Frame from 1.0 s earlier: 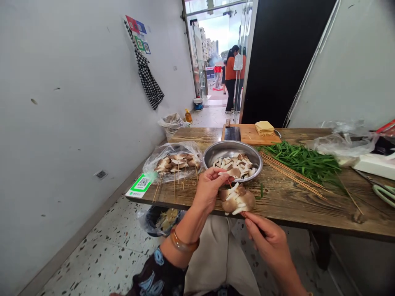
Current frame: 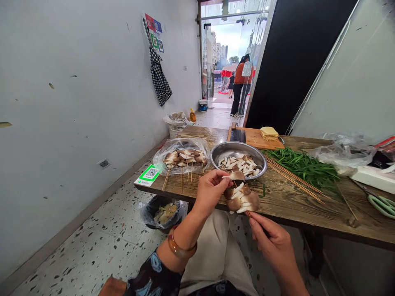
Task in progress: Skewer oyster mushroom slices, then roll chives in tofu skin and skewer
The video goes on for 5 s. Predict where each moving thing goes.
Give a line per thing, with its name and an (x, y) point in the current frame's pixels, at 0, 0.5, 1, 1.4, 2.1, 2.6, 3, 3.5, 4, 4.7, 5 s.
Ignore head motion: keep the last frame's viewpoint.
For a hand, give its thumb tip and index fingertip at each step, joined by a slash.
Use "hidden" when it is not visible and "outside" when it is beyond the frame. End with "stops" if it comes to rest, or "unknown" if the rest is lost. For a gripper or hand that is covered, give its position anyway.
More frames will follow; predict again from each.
bamboo skewer loaded with mushroom slices: (244, 201) (243, 202) (246, 200) (245, 200) (243, 203) (253, 206) (260, 202) (271, 177) (269, 176) (260, 190) (252, 193)
broad brown-capped mushroom slice: (236, 175) (234, 176) (242, 182) (243, 182) (242, 185) (254, 190) (262, 185) (274, 165) (271, 165) (261, 174) (252, 177)
slim white mushroom slice: hidden hidden hidden hidden hidden hidden hidden hidden (236, 156) (239, 165) (229, 170)
left hand: (232, 178)/(230, 178) (232, 182)/(230, 183) (238, 188)/(238, 186) (237, 183)/(239, 185) (241, 183)/(244, 187) (257, 191)/(254, 199) (266, 185)/(262, 195) (238, 159)/(237, 158) (234, 155)/(236, 156) (240, 164)/(236, 161) (230, 170)/(226, 164)
right hand: (251, 222)/(244, 214) (250, 223)/(243, 214) (250, 219)/(243, 212) (250, 219)/(243, 212) (248, 220)/(242, 214) (256, 227)/(251, 219) (265, 220)/(260, 215) (275, 190)/(269, 186) (273, 191)/(267, 187) (266, 208)/(260, 202) (258, 213)/(253, 206)

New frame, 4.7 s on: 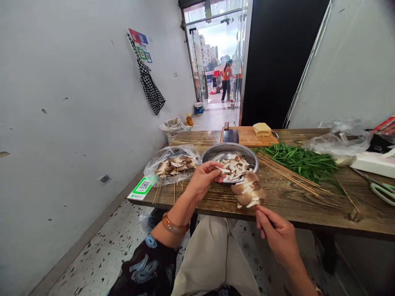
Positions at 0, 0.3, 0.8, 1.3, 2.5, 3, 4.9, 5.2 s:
bamboo skewer loaded with mushroom slices: (251, 194) (244, 198) (231, 207) (231, 207) (227, 212) (227, 211) (219, 208) (223, 184)
broad brown-capped mushroom slice: (250, 177) (241, 181) (225, 190) (225, 192) (222, 196) (222, 194) (214, 194) hidden
slim white mushroom slice: (224, 171) (214, 178) (209, 184) (211, 186) (208, 195) (204, 197) hidden hidden
left hand: (224, 171)/(222, 167) (213, 178)/(212, 171) (207, 186)/(206, 181) (207, 187)/(207, 187) (207, 196)/(208, 197) (200, 191)/(207, 191) (205, 192)/(209, 199) (184, 185)/(193, 180)
right hand: (257, 213)/(252, 207) (248, 220)/(244, 212) (235, 229)/(230, 221) (235, 230)/(231, 223) (232, 235)/(228, 229) (229, 233)/(225, 229) (225, 237)/(223, 226) (227, 220)/(226, 209)

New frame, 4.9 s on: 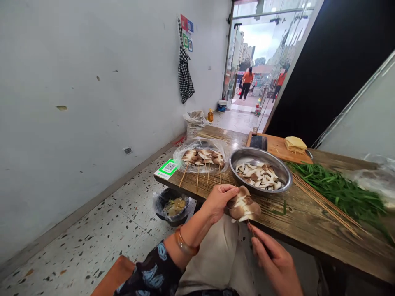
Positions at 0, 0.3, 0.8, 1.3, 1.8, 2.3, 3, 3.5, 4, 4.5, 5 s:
bamboo skewer loaded with mushroom slices: (244, 209) (254, 187) (207, 158) (209, 155) (210, 153) (215, 152) stops
clear plastic bag: (201, 155) (201, 155) (201, 155) (207, 149) (206, 148) (202, 150) stops
left hand: (242, 189)/(240, 197) (225, 177)/(229, 174) (204, 138)/(206, 126) (216, 134)/(216, 136) (216, 134)/(215, 137) (210, 137)/(212, 129) (217, 174)/(221, 170) (269, 199)/(272, 202) (277, 200)/(279, 205) (273, 204)/(278, 206) (273, 205)/(279, 206)
right hand: (252, 240)/(248, 227) (261, 224)/(258, 212) (211, 170)/(209, 173) (209, 160)/(209, 163) (210, 158)/(212, 160) (218, 170)/(219, 167) (241, 199)/(236, 197) (313, 200)/(303, 196) (304, 185)/(301, 187) (306, 184)/(303, 185) (318, 186)/(312, 185)

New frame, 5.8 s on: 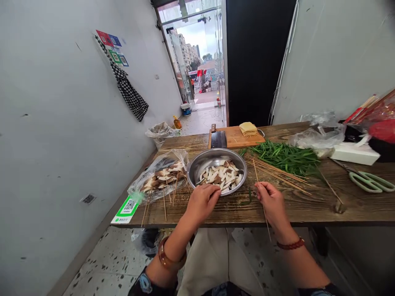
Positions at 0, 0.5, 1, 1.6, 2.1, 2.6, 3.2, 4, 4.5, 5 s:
thin bamboo skewer: (262, 198) (262, 199) (263, 203) (245, 220) (231, 236) (230, 241) (233, 250) (248, 238) (256, 236) (246, 235)
curved white mushroom slice with brown tip: hidden (215, 177) (220, 173) (220, 184) (214, 202) (209, 207) (216, 223) (243, 226) (253, 226) (241, 222)
left hand: (220, 193)/(222, 193) (214, 180)/(214, 181) (222, 174)/(221, 173) (221, 190)/(221, 185) (211, 205)/(212, 203) (208, 215)/(207, 209) (212, 232)/(216, 232) (228, 180)/(233, 181) unknown
right hand: (257, 184)/(255, 186) (258, 185)/(253, 187) (258, 186)/(252, 181) (243, 222)/(234, 211) (233, 240)/(222, 226) (232, 248)/(223, 234) (233, 255)/(225, 241) (248, 240)/(241, 238) (258, 240)/(249, 239) (246, 237)/(236, 232)

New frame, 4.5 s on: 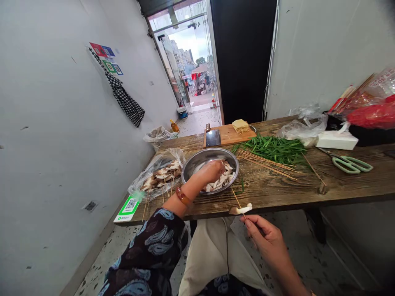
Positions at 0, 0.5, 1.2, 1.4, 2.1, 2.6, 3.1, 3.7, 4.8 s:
thin bamboo skewer: (245, 218) (235, 217) (227, 222) (226, 223) (228, 225) (227, 227) (228, 228) (228, 228) (234, 234)
curved white mushroom slice with brown tip: (242, 210) (231, 207) (221, 209) (221, 211) (223, 213) (223, 216) (224, 215) (224, 218) (227, 211)
brown and white mushroom slice: hidden (209, 178) (204, 191) (203, 192) (203, 195) (207, 190) (208, 192) (210, 195) (222, 203)
right hand: (245, 220)/(239, 222) (234, 218)/(228, 217) (224, 221)/(218, 217) (224, 223)/(217, 219) (226, 226)/(220, 222) (227, 228)/(220, 223) (227, 228)/(221, 224) (228, 232)/(221, 226) (228, 222)/(224, 224)

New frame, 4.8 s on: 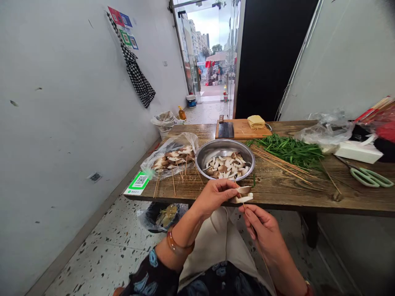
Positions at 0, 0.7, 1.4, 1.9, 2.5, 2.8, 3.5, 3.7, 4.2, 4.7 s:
thin bamboo skewer: (249, 220) (248, 217) (249, 214) (263, 203) (263, 201) (265, 201) (247, 207) (245, 210) (243, 210) (238, 213)
curved white mushroom slice with brown tip: (244, 199) (239, 201) (244, 201) (258, 180) (258, 180) (259, 180) (240, 194) (238, 196) (237, 199) (232, 204)
brown and white mushroom slice: (243, 190) (243, 194) (246, 195) (260, 177) (259, 176) (260, 177) (241, 190) (239, 192) (238, 195) (233, 199)
small brown and white mushroom slice: hidden hidden hidden hidden hidden (235, 159) (233, 175) (229, 175) (224, 177) (211, 174)
left hand: (241, 192)/(241, 193) (242, 192)/(243, 197) (248, 194)/(245, 200) (222, 161)/(224, 162) (236, 164)/(237, 165) (236, 163)/(234, 162) (237, 176)/(231, 176) (232, 178)/(228, 178) (228, 182)/(225, 172) (218, 177)/(217, 175)
right hand: (245, 209)/(238, 211) (244, 209)/(237, 208) (246, 210)/(239, 205) (261, 187)/(256, 184) (261, 187)/(255, 184) (262, 187)/(255, 184) (246, 204)/(238, 200) (243, 206)/(236, 202) (241, 211)/(234, 206) (236, 214)/(230, 210)

